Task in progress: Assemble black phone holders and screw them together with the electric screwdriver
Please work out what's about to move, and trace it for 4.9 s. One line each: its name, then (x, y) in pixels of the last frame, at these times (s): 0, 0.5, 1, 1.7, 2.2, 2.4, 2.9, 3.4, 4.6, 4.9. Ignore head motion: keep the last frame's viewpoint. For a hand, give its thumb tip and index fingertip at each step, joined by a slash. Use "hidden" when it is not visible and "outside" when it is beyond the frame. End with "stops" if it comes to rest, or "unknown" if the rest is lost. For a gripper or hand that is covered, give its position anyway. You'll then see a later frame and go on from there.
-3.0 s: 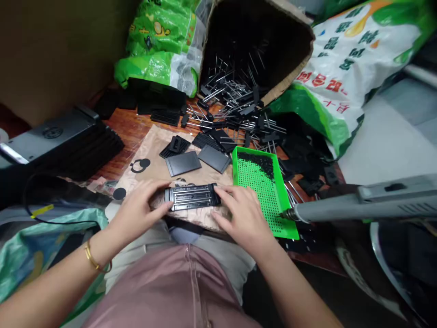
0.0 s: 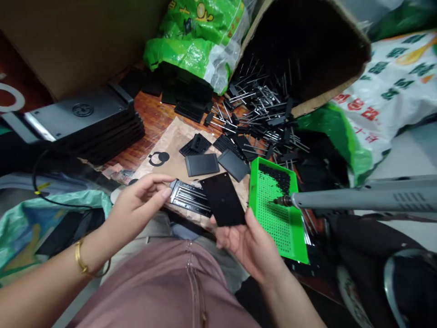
black phone holder body: (190, 198) (191, 197) (195, 197) (195, 197) (195, 205) (195, 205) (194, 205) (193, 208) (186, 205) (187, 206)
black cover plate: (223, 200) (222, 198) (204, 221) (200, 231) (198, 199) (198, 199) (197, 199) (196, 203) (220, 200) (201, 207)
left hand: (174, 190)/(177, 183) (172, 185)/(175, 179) (208, 228)/(216, 220) (188, 247)/(202, 210) (188, 208)/(197, 187) (187, 206)/(195, 186) (187, 209)/(195, 184) (187, 210)/(196, 188) (178, 207)/(187, 178) (179, 217)/(188, 180)
right hand: (243, 207)/(214, 210) (239, 201)/(211, 209) (216, 245)/(221, 208) (208, 247)/(213, 212) (200, 216)/(210, 192) (200, 214)/(209, 191) (201, 214)/(209, 190) (201, 220)/(209, 194) (220, 216)/(232, 195) (203, 223)/(213, 200)

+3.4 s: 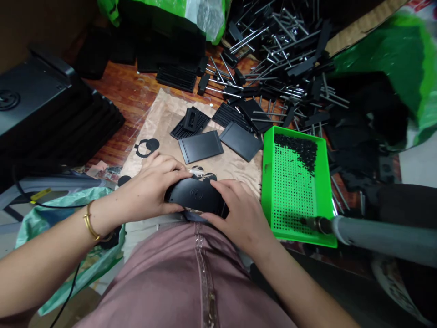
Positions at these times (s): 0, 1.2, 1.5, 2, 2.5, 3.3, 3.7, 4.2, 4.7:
black cover plate: (196, 194) (223, 189) (202, 198) (197, 197) (197, 198) (197, 197) (195, 195) (196, 196) (197, 207)
left hand: (185, 205)/(193, 178) (175, 203)/(181, 169) (177, 213)/(182, 171) (186, 209)/(193, 179) (185, 210)/(193, 179) (184, 208)/(192, 176) (183, 207)/(190, 174) (171, 210)/(189, 197) (184, 207)/(183, 187)
right hand: (203, 212)/(210, 183) (224, 208)/(237, 182) (206, 216)/(215, 189) (203, 212)/(211, 186) (204, 212)/(211, 186) (202, 212)/(210, 185) (202, 212)/(210, 184) (213, 222)/(205, 204) (210, 208)/(213, 193)

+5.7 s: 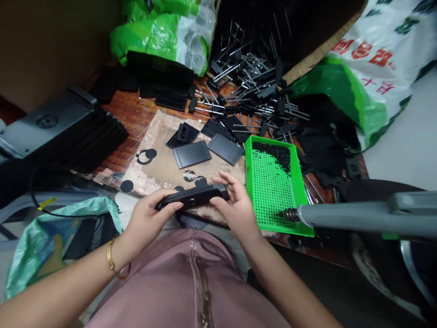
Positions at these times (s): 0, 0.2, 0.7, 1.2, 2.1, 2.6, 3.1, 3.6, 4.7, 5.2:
black phone holder body: (193, 197) (199, 191) (191, 199) (201, 198) (195, 198) (203, 192) (199, 196) (195, 197) (209, 197) (209, 208)
black cover plate: (193, 200) (198, 195) (191, 200) (201, 199) (195, 199) (202, 193) (199, 198) (195, 199) (209, 196) (209, 208)
left hand: (183, 203)/(182, 198) (190, 204)/(187, 196) (194, 199)/(199, 194) (194, 198)/(198, 192) (197, 200)/(200, 193) (201, 204)/(204, 190) (192, 199)/(196, 192) (191, 198)/(195, 193) (211, 200)/(211, 200) (209, 194)/(210, 200)
right hand: (207, 196)/(206, 183) (205, 198)/(200, 191) (198, 201)/(201, 196) (215, 201)/(213, 196) (204, 201)/(204, 194) (218, 189)/(213, 182) (216, 199)/(213, 194) (202, 200)/(204, 196) (217, 186)/(213, 186) (212, 192)/(207, 184)

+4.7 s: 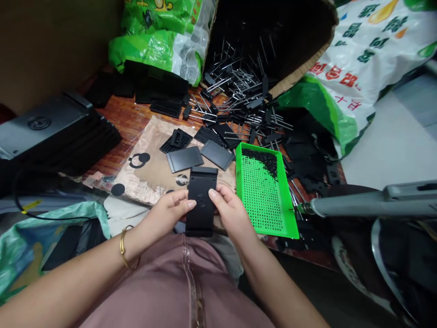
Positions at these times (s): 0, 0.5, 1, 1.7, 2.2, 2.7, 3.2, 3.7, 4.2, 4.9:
black phone holder body: (201, 201) (200, 212) (197, 198) (189, 194) (195, 186) (190, 182) (188, 182) (222, 202) (221, 208) (223, 211)
black cover plate: (201, 200) (200, 212) (197, 198) (189, 195) (196, 188) (192, 183) (189, 182) (222, 201) (221, 206) (223, 210)
gray electric screwdriver: (382, 202) (382, 202) (382, 202) (382, 202) (382, 202) (382, 202) (382, 202) (415, 209) (410, 222) outside
left hand: (202, 205)/(203, 205) (200, 199)/(201, 204) (189, 190)/(192, 182) (188, 196)/(191, 187) (191, 171)/(205, 169) (190, 171)/(191, 162) (193, 168)/(200, 160) (229, 191)/(238, 190) (229, 196)/(236, 193) (231, 199)/(239, 199)
right hand: (208, 191)/(205, 191) (203, 197)/(199, 189) (206, 202)/(205, 199) (192, 195)/(195, 195) (210, 200)/(210, 196) (200, 204)/(204, 193) (241, 217)/(246, 192) (344, 195)/(372, 182) (378, 214)/(331, 194) outside/(349, 186)

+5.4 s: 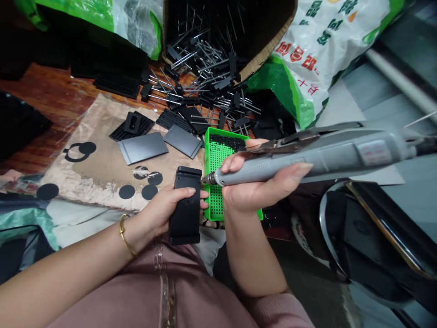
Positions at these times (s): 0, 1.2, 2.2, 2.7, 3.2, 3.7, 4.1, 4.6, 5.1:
black phone holder body: (186, 205) (186, 202) (186, 202) (187, 205) (186, 206) (187, 207) (188, 199) (184, 182) (185, 181)
black cover plate: (186, 203) (187, 200) (187, 200) (186, 204) (186, 206) (187, 207) (188, 199) (184, 180) (185, 179)
gray electric screwdriver: (314, 157) (358, 194) (340, 182) (310, 161) (276, 152) (261, 167) hidden (411, 188) (327, 173)
left hand: (196, 192)/(205, 192) (197, 190)/(202, 184) (196, 188)/(203, 185) (198, 191)/(202, 188) (199, 192)/(202, 189) (198, 194)/(202, 191) (193, 184)/(199, 183) (197, 184)/(201, 177) (198, 183)/(201, 176)
right hand: (313, 164)/(250, 146) (349, 197)/(296, 172) (340, 184)/(291, 166) (341, 162)/(237, 147) (293, 154)/(218, 142) (279, 180)/(211, 169) (291, 219)/(226, 150) (379, 199)/(299, 159) (322, 174)/(286, 159)

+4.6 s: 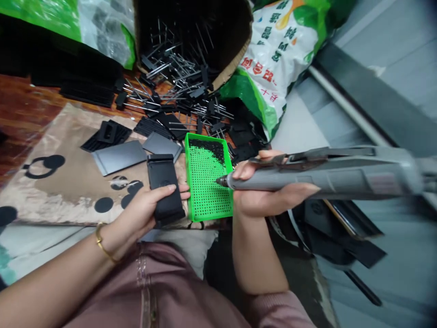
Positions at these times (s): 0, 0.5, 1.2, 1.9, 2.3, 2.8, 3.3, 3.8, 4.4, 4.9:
gray electric screwdriver: (321, 175) (282, 168) (296, 190) (269, 188) (265, 190) (265, 204) (313, 185) (282, 172) (307, 199) (244, 199)
left hand: (178, 189)/(182, 182) (179, 189)/(183, 182) (182, 189)/(182, 181) (181, 190)/(180, 182) (181, 191)/(181, 183) (179, 190)/(183, 183) (171, 179)/(182, 181) stops
right hand: (309, 186)/(257, 159) (280, 170)/(254, 159) (310, 200)/(244, 176) (270, 202)/(218, 179) (262, 206)/(216, 181) (258, 225)/(210, 198) (319, 190)/(272, 168) (285, 174)/(259, 161) (340, 215)/(262, 181) (254, 218)/(194, 188)

